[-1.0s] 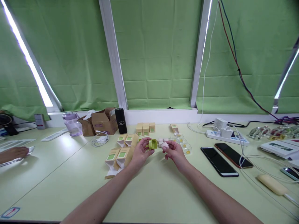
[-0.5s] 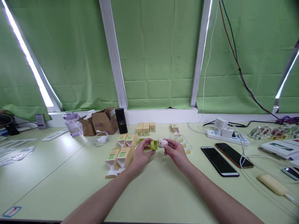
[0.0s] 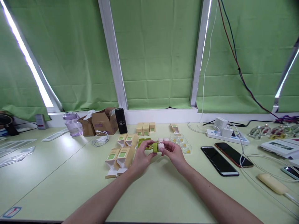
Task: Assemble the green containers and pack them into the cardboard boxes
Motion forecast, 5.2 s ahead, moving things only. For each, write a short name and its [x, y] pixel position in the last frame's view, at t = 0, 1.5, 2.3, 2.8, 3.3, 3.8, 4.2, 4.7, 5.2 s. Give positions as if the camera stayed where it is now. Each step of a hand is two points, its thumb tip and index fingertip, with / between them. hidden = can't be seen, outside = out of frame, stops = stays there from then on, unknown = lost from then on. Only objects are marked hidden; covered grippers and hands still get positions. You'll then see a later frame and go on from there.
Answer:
left hand: [155, 153]/[154, 143] [158, 155]/[156, 146] [159, 153]/[158, 140] [156, 150]/[156, 139] [158, 150]/[159, 139] [158, 149]/[159, 141] [159, 148]/[159, 141] [158, 149]/[159, 141] [161, 150]/[160, 141]

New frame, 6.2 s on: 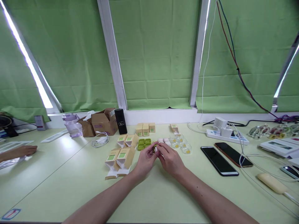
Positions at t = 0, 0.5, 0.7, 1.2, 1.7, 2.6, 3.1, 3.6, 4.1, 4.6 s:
green container with gold ring: [155, 148] [157, 145] [157, 145] [159, 146] [159, 147] [156, 146] [152, 141] [151, 142] stops
small white rounded case: [157, 149] [157, 149] [157, 148] [162, 142] [161, 143] [157, 143] [154, 143] [154, 143] [152, 142] [152, 142]
clear plastic cover with yellow dot: [186, 149] [186, 149] [186, 149] [186, 149] [186, 149] [186, 149] [182, 149] [179, 149] [168, 152] [167, 147]
left hand: [161, 151]/[160, 142] [158, 148]/[158, 140] [158, 148]/[157, 139] [153, 147]/[154, 140] [154, 152]/[159, 144] [156, 150]/[155, 141] [151, 142]/[152, 143] [150, 141]/[152, 144] [149, 140]/[151, 144] [148, 139]/[151, 143]
right hand: [160, 152]/[155, 147] [161, 153]/[157, 142] [160, 153]/[158, 144] [162, 147]/[162, 141] [162, 144]/[161, 146] [164, 142]/[161, 148] [180, 144]/[180, 142] [183, 150]/[181, 152] [173, 157]/[165, 146] [170, 146]/[164, 141]

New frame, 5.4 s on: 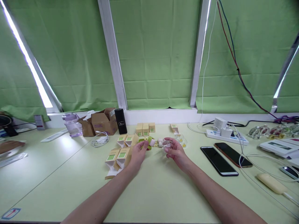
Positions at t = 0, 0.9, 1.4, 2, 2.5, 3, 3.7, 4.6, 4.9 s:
green container with gold ring: [149, 141] [152, 143] [154, 143] [154, 143] [155, 144] [156, 145] [156, 147] [158, 146] [158, 145]
small white rounded case: [152, 142] [155, 145] [156, 146] [157, 147] [157, 148] stops
clear plastic cover with yellow dot: [166, 144] [161, 149] [160, 149] [160, 149] [159, 150] [158, 151] [157, 153] [159, 149] [158, 149]
left hand: [149, 140]/[151, 145] [152, 142]/[153, 147] [153, 143]/[154, 148] [154, 144]/[154, 148] [155, 144]/[155, 149] [156, 146]/[156, 150] [156, 148]/[156, 150] [156, 148]/[154, 142] [159, 152]/[155, 142]
right hand: [164, 149]/[166, 139] [165, 146]/[164, 143] [163, 146]/[164, 146] [164, 146]/[164, 145] [163, 147]/[163, 145] [161, 151]/[161, 146] [158, 156]/[158, 144] [160, 150]/[162, 141] [160, 151]/[161, 142]

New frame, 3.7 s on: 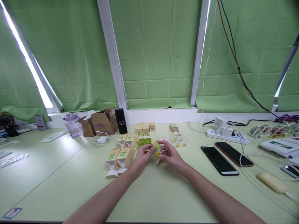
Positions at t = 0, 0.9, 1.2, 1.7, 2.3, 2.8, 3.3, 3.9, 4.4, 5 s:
green container with gold ring: [156, 147] [159, 146] [158, 145] [158, 145] [159, 144] [162, 141] [163, 141] [160, 143] [157, 147] [158, 152]
small white rounded case: [157, 151] [159, 150] [158, 149] [158, 149] [159, 148] [163, 145] [165, 145] [162, 146] hidden hidden
clear plastic cover with yellow dot: [157, 152] [159, 149] [158, 149] [158, 149] [159, 147] [163, 145] [165, 145] [162, 146] [159, 151] [160, 157]
left hand: [156, 147]/[157, 150] [156, 148]/[154, 141] [159, 152]/[155, 142] [159, 151]/[156, 142] [158, 150]/[155, 142] [157, 150]/[155, 140] [154, 148]/[155, 143] [158, 150]/[155, 141] [159, 152]/[156, 142] [159, 159]/[159, 148]
right hand: [158, 155]/[159, 144] [161, 150]/[162, 141] [160, 150]/[161, 141] [160, 151]/[161, 142] [160, 149]/[161, 141] [167, 143]/[164, 139] [168, 143]/[167, 139] [165, 146]/[166, 138] [161, 153]/[164, 139] [180, 135]/[176, 130]

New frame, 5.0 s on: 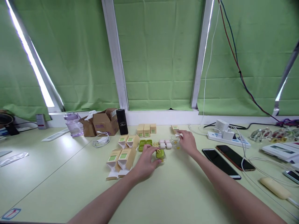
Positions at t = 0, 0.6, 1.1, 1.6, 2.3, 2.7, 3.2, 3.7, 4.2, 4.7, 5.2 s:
green container with gold ring: [160, 154] [163, 159] [164, 159] [166, 162] stops
clear plastic cover with yellow dot: [161, 159] [164, 164] [165, 165] stops
small tan cardboard box with green label: [175, 129] [175, 129] [171, 121] [157, 123] [154, 132] [162, 144] [163, 145] [154, 136] [159, 139] [161, 141] [163, 141]
left hand: [160, 161]/[161, 150] [165, 167]/[166, 157] [164, 158]/[165, 151] unknown
right hand: [182, 137]/[177, 132] [177, 132]/[177, 134] [176, 131]/[177, 123] [164, 140]/[164, 125] [171, 144]/[167, 140] [174, 146]/[169, 137] [173, 146]/[169, 136] [171, 147]/[170, 136] [168, 150]/[167, 138] [168, 147]/[164, 140] [170, 145]/[166, 139]

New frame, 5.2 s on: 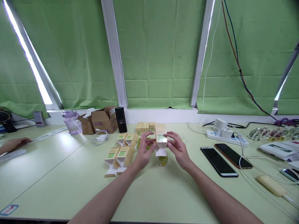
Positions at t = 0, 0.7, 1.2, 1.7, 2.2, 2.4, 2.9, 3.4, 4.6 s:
right hand: [169, 143]/[165, 137] [165, 147]/[164, 137] [164, 148]/[163, 137] [164, 148]/[163, 137] [164, 146]/[163, 137] [164, 146]/[163, 137] [164, 145]/[163, 138] [165, 143]/[164, 136] [167, 143]/[163, 137]

